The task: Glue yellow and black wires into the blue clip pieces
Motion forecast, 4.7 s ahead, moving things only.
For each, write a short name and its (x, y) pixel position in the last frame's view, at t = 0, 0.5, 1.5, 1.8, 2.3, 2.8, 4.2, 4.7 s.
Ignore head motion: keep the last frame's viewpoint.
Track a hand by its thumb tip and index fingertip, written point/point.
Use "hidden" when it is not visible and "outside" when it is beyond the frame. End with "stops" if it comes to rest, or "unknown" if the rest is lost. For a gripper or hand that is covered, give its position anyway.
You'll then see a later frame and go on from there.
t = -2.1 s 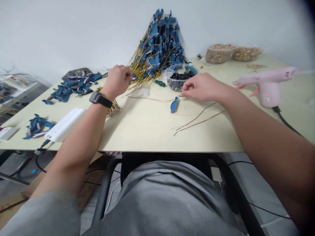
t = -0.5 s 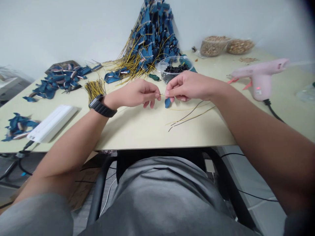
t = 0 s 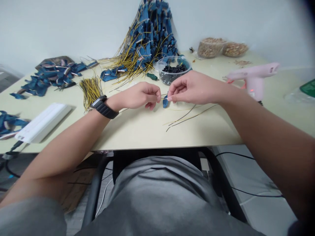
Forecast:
yellow and black wire pair: (162, 96) (160, 103) (133, 111) hidden hidden hidden hidden hidden
left hand: (160, 103)/(157, 105) (170, 114)/(173, 88) (169, 111)/(161, 103) (168, 105)/(162, 103) (166, 104)/(162, 103) stops
right hand: (162, 105)/(170, 101) (169, 108)/(174, 106) (168, 108)/(172, 106) (171, 107)/(172, 106) (168, 106)/(172, 106) (170, 105)/(170, 106) (171, 103)/(169, 108) (170, 104)/(170, 110)

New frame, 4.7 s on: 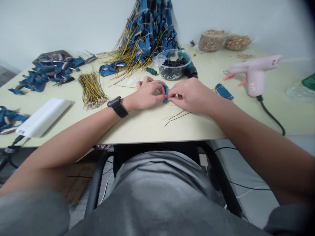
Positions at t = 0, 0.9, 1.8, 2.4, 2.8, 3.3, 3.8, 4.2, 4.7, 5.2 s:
right hand: (169, 99)/(169, 105) (170, 97)/(166, 103) (170, 96)/(163, 101) stops

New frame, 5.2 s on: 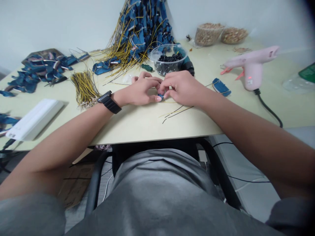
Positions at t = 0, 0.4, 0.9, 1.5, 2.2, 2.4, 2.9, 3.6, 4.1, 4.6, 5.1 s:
blue clip piece with wire leads: (161, 95) (161, 95) (160, 92) (159, 90) (157, 86) (164, 81) (166, 85) (161, 88) (161, 89) (166, 86) (169, 86)
yellow and black wire pair: hidden hidden hidden hidden (137, 121) (144, 117) (145, 121) (142, 125) (142, 124) (147, 120) (150, 119)
left hand: (163, 102)/(161, 95) (162, 102)/(162, 94) (165, 102)/(159, 87) (167, 102)/(161, 82) (144, 74)/(139, 83) (140, 70)/(136, 80) (113, 87)/(110, 88) (112, 93)/(113, 92) (115, 81)/(114, 82) (99, 89)/(103, 90) (98, 91)/(98, 94)
right hand: (165, 94)/(161, 98) (164, 94)/(159, 97) (164, 92)/(160, 90) (160, 92)/(165, 95) (159, 89)/(164, 91) (165, 84)/(171, 86) (165, 87)/(172, 89) (165, 91)/(168, 93) (163, 91)/(168, 93) (166, 87)/(172, 90) (175, 87)/(176, 90)

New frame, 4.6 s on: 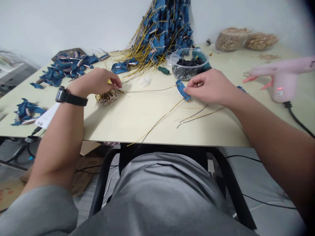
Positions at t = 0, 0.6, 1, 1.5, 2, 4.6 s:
blue clip piece with wire leads: (183, 90) (186, 90) (188, 91) (188, 94) (178, 97) (152, 97)
yellow and black wire pair: (158, 122) (162, 122) (163, 122) (163, 125) (159, 135) (157, 139)
left hand: (116, 88)/(119, 89) (114, 89)/(114, 92) (130, 89)/(130, 91) (139, 96)/(132, 101) (151, 92)/(147, 96) (142, 97)/(158, 96)
right hand: (182, 91)/(188, 95) (192, 92)/(193, 95) (194, 92)/(195, 97) (191, 95)/(193, 98) (175, 100)/(185, 101) (288, 100)/(304, 91)

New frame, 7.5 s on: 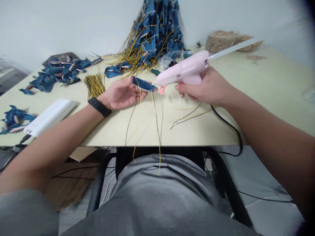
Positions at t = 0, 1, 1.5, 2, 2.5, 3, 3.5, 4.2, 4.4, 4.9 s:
left hand: (137, 72)/(143, 85) (136, 72)/(146, 84) (138, 73)/(147, 85) (137, 73)/(146, 85) (138, 75)/(146, 85) (140, 79)/(149, 86) (138, 76)/(149, 85) (136, 77)/(148, 87) stops
right hand: (171, 90)/(181, 92) (173, 91)/(183, 93) (173, 92)/(184, 94) (170, 92)/(185, 94) (177, 91)/(185, 94) (176, 93)/(187, 94) (178, 93)/(186, 94) (177, 92)/(186, 95) (177, 92)/(185, 95) (173, 92)/(184, 92)

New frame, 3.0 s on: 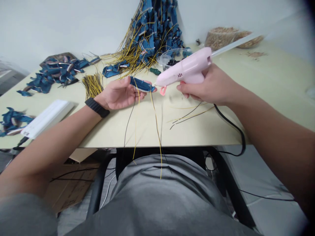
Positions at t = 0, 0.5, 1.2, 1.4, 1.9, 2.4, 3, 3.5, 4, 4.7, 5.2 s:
blue clip piece with wire leads: (142, 85) (142, 86) (144, 87) (144, 87) (144, 87) (146, 89) (147, 91) (147, 91) (148, 94) stops
yellow and black wire pair: (158, 132) (158, 133) (159, 134) (160, 134) (159, 135) (160, 137) (160, 138) (161, 138) (160, 140) stops
pink hot glue gun: (190, 68) (190, 68) (188, 69) (187, 69) (190, 66) (183, 73) (187, 69) (182, 76) (250, 24) (281, 67) (280, 70)
left hand: (138, 78)/(148, 85) (136, 75)/(148, 84) (134, 76)/(147, 86) (133, 75)/(146, 86) (133, 77)/(145, 86) (139, 82)/(148, 87) (142, 85)/(150, 89) (143, 86)/(152, 88) (143, 90)/(153, 92) (139, 88)/(151, 92) (141, 93)/(154, 93)
right hand: (176, 92)/(187, 92) (178, 91)/(186, 93) (177, 91)/(185, 93) (177, 91)/(184, 94) (172, 91)/(183, 90) (168, 96)/(179, 95) (170, 96)/(184, 93) (168, 98)/(179, 98) (216, 53)/(220, 63) (260, 85)/(262, 86) unknown

